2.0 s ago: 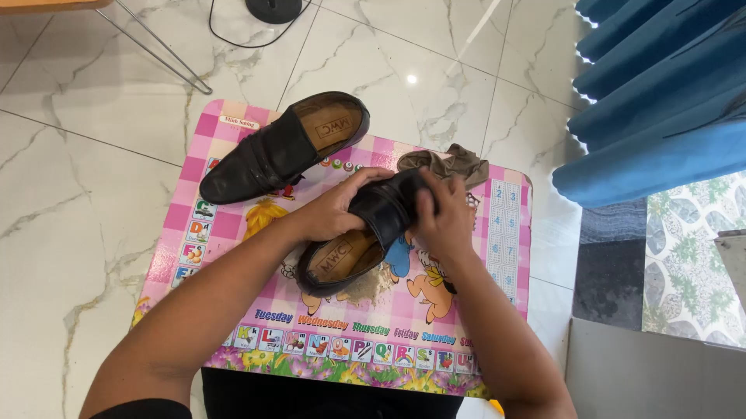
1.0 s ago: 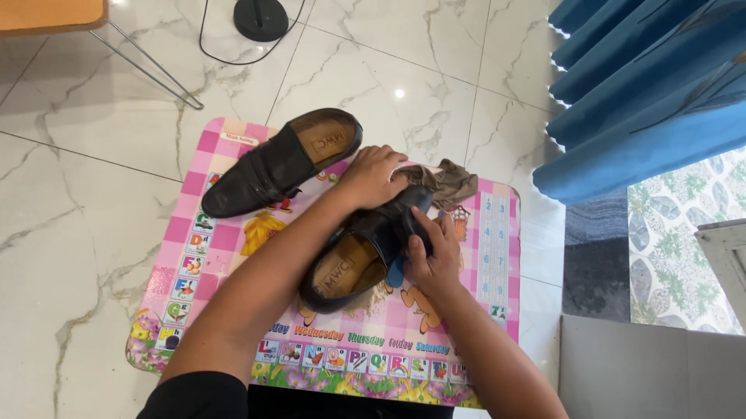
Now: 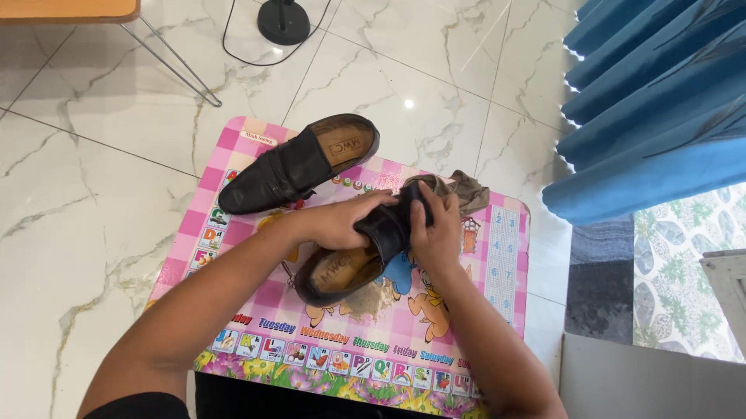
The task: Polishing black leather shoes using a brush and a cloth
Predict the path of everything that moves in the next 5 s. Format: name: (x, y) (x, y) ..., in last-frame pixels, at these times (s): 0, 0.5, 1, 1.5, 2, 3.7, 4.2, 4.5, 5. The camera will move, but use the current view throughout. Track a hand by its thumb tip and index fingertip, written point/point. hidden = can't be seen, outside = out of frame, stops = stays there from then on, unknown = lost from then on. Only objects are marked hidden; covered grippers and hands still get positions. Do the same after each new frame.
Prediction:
small black shoe brush: (420, 204) (390, 249) (416, 212) (394, 234) (409, 213) (522, 406) (599, 385) (449, 251) (438, 258)
left hand: (366, 243)/(396, 204) (375, 231)/(395, 180) (383, 227)/(398, 183) (381, 228)/(397, 185) (376, 235)/(399, 199) (458, 351)/(451, 359) unknown
right hand: (418, 204)/(419, 181) (390, 258)/(386, 227) (419, 216)/(415, 192) (402, 239)/(400, 210) (405, 232)/(401, 207) unknown

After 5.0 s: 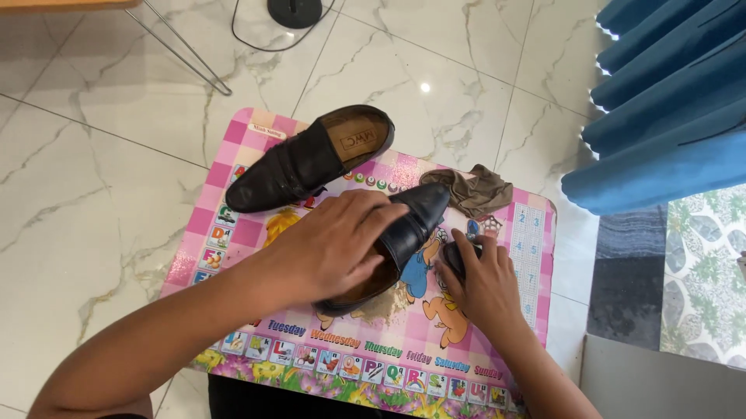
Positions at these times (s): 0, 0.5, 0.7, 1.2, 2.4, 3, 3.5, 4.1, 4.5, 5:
black leather loafer: (384, 246) (389, 237) (388, 236) (389, 233) (364, 273) (371, 266) (381, 255) stops
small black shoe brush: (459, 258) (438, 203) (447, 205) (413, 234) (412, 219) (401, 236) (424, 209) (434, 202) (428, 206) (410, 235)
left hand: (381, 257)/(404, 208) (386, 223)/(408, 185) (384, 222)/(409, 188) (388, 221)/(403, 192) outside (361, 247)/(377, 217) (373, 243)/(372, 211) (377, 245)/(378, 215) stops
right hand: (440, 263)/(457, 231) (427, 205)/(440, 191) (436, 207)/(444, 193) (414, 231)/(418, 213) (409, 230)/(411, 206) (404, 248)/(402, 220) (415, 220)/(420, 199) (425, 218)/(423, 195) (416, 223)/(417, 202) (413, 249)/(408, 220)

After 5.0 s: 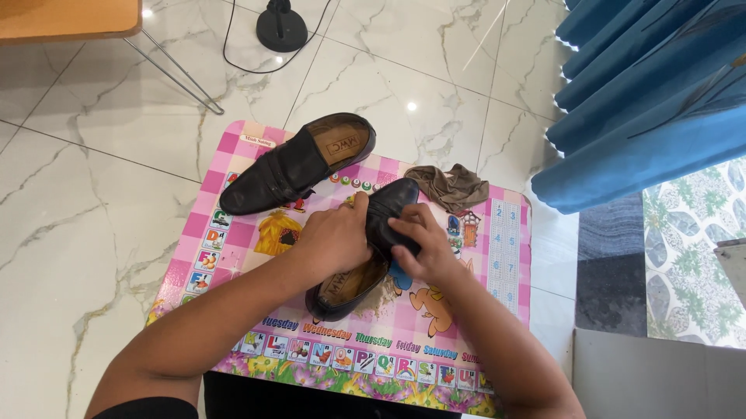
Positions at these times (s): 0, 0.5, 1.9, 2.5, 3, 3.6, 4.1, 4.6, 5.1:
small black shoe brush: (396, 236) (414, 206) (416, 200) (413, 207) (396, 229) (408, 205) (401, 228) (409, 205) (389, 237)
left hand: (364, 243)/(360, 211) (365, 242)/(362, 213) (382, 229)/(393, 176) (380, 231)/(394, 179) (381, 233)/(393, 181) (379, 232)/(394, 182) (377, 232)/(392, 181) (372, 228)/(389, 181) (371, 229)/(388, 187)
right hand: (396, 242)/(390, 215) (403, 214)/(403, 195) (404, 213)/(404, 192) (405, 220)/(402, 198) (394, 237)/(391, 211) (397, 219)/(400, 195) (396, 232)/(394, 209) (398, 217)/(402, 193) (386, 248)/(387, 215)

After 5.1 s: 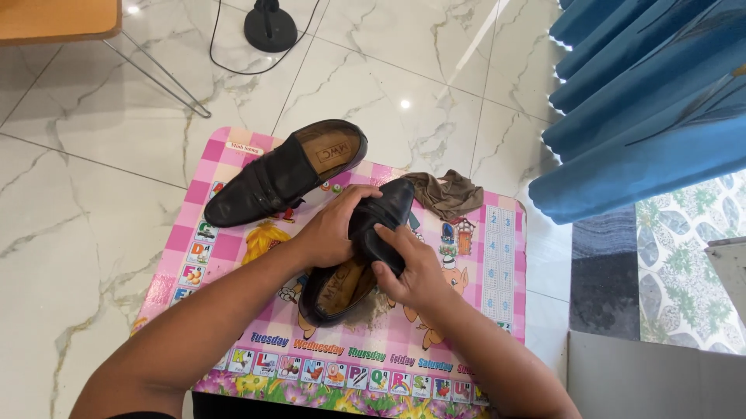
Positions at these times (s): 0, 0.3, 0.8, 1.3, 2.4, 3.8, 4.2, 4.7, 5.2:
small black shoe brush: (381, 248) (385, 236) (400, 225) (392, 231) (386, 247) (391, 250) (400, 231) (393, 238) (400, 229)
right hand: (379, 260)/(379, 226) (380, 249)/(381, 217) (391, 236)/(390, 208) (386, 244)/(385, 215) (383, 259)/(380, 222) (391, 260)/(383, 224) (394, 244)/(386, 212) (388, 258)/(383, 222) (393, 243)/(390, 211)

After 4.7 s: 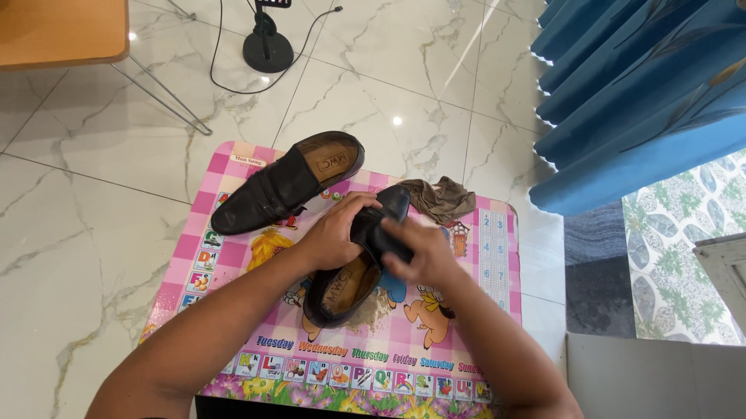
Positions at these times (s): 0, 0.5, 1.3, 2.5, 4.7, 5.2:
black leather loafer: (357, 256) (357, 254) (357, 254) (354, 254) (363, 237) (363, 237)
small black shoe brush: (392, 241) (398, 232) (403, 213) (380, 245) (406, 219) (405, 219)
left hand: (359, 243)/(379, 209) (360, 243)/(380, 209) (360, 242)/(380, 207) (364, 242)/(379, 209) (304, 12)/outside unknown
right hand: (388, 259)/(382, 226) (392, 245)/(388, 215) (400, 225)/(393, 202) (385, 254)/(378, 224) (409, 221)/(402, 208) (408, 221)/(401, 207)

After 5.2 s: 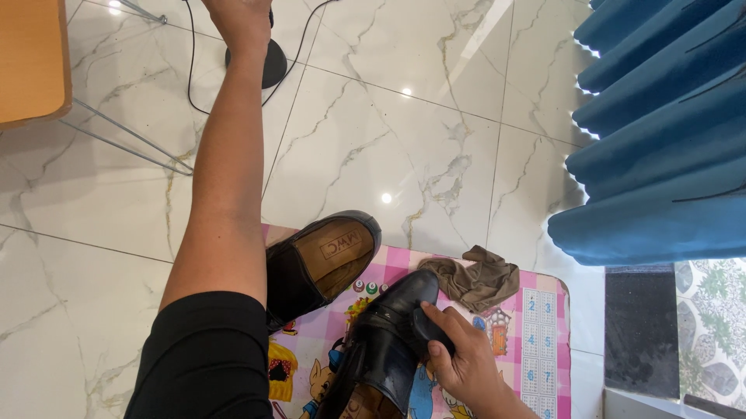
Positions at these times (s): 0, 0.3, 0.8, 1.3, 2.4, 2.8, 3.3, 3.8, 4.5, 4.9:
black leather loafer: (378, 350) (378, 350) (378, 350) (376, 344) (379, 367) (379, 372) (380, 369) (377, 365) (380, 351) (371, 349)
small black shoe brush: (430, 329) (431, 329) (426, 314) (436, 308) (444, 318) (433, 332) (416, 369) (437, 325) (442, 324) (414, 325)
right hand: (435, 339)/(424, 305) (435, 341)/(424, 305) (429, 323)/(421, 290) (437, 310)/(429, 279) (441, 327)/(435, 296) (431, 342)/(425, 305) (421, 393)/(409, 344) (435, 338)/(425, 302) (444, 332)/(431, 298) (413, 330)/(411, 296)

